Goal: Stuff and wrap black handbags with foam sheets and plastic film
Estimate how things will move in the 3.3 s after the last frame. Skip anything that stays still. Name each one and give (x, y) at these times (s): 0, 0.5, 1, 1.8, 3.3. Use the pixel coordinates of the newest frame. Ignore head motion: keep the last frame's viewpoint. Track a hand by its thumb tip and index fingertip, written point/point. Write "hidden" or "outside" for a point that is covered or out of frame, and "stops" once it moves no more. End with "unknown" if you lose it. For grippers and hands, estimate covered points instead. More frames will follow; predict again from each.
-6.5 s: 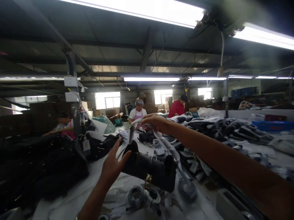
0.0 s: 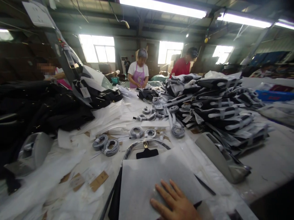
black handbag: (154, 186) (152, 181) (154, 187) stops
right hand: (158, 216)/(152, 201) (152, 218)/(147, 200) (155, 219)/(148, 200) (156, 191)/(154, 189) (158, 197)/(157, 201)

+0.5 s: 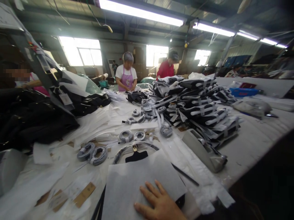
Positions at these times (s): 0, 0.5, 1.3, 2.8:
black handbag: (142, 183) (143, 189) stops
thin translucent foam sheet: (142, 182) (145, 183) (143, 188) (144, 186)
right hand: outside/(136, 204) outside/(137, 204) (146, 193)/(144, 192) (147, 198)/(146, 203)

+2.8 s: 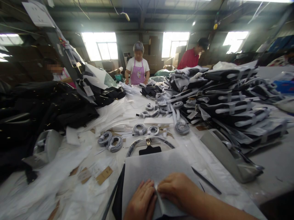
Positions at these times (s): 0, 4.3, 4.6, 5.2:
black handbag: (155, 185) (152, 168) (154, 175) (157, 191)
thin translucent foam sheet: (157, 180) (152, 171) (155, 177) (163, 192)
right hand: (160, 193)/(158, 197) (165, 160)/(157, 160) (163, 159)/(158, 160) (148, 152)/(148, 150)

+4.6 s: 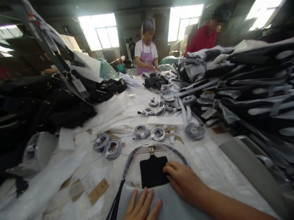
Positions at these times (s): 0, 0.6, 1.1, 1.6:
black handbag: (158, 199) outside outside outside
thin translucent foam sheet: (161, 202) outside outside outside
left hand: (156, 219)/(161, 203) outside/(164, 207) outside outside
right hand: (170, 176)/(164, 176) (151, 167)/(152, 163) outside outside

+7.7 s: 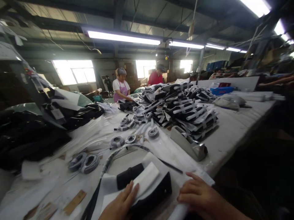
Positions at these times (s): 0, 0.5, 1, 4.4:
black handbag: (136, 189) (136, 189) (132, 193) (123, 170)
thin translucent foam sheet: (133, 185) (132, 189) (130, 190) (103, 180)
white rectangular foam pad: (132, 189) (131, 191) (132, 194) (91, 192)
plastic film strip: (179, 211) (153, 211) hidden (125, 170)
left hand: (117, 208)/(138, 186) (120, 218)/(137, 186) (125, 209)/(141, 190) (112, 188)/(110, 169)
right hand: (188, 206)/(178, 205) (163, 207)/(155, 203) (158, 195)/(147, 189) (135, 202)/(133, 179)

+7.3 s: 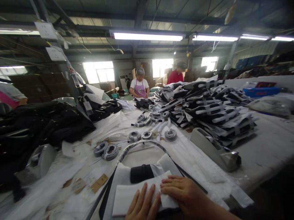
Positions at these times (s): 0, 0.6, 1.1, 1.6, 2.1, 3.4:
plastic film strip: (159, 193) (165, 200) (171, 205) outside outside (174, 208)
left hand: (152, 207)/(159, 194) (150, 210)/(157, 193) (157, 215)/(166, 202) (156, 217)/(166, 202) (157, 218)/(167, 204) outside/(169, 208)
right hand: (174, 199)/(159, 194) (177, 207)/(160, 197) outside outside outside (184, 212)/(176, 210)

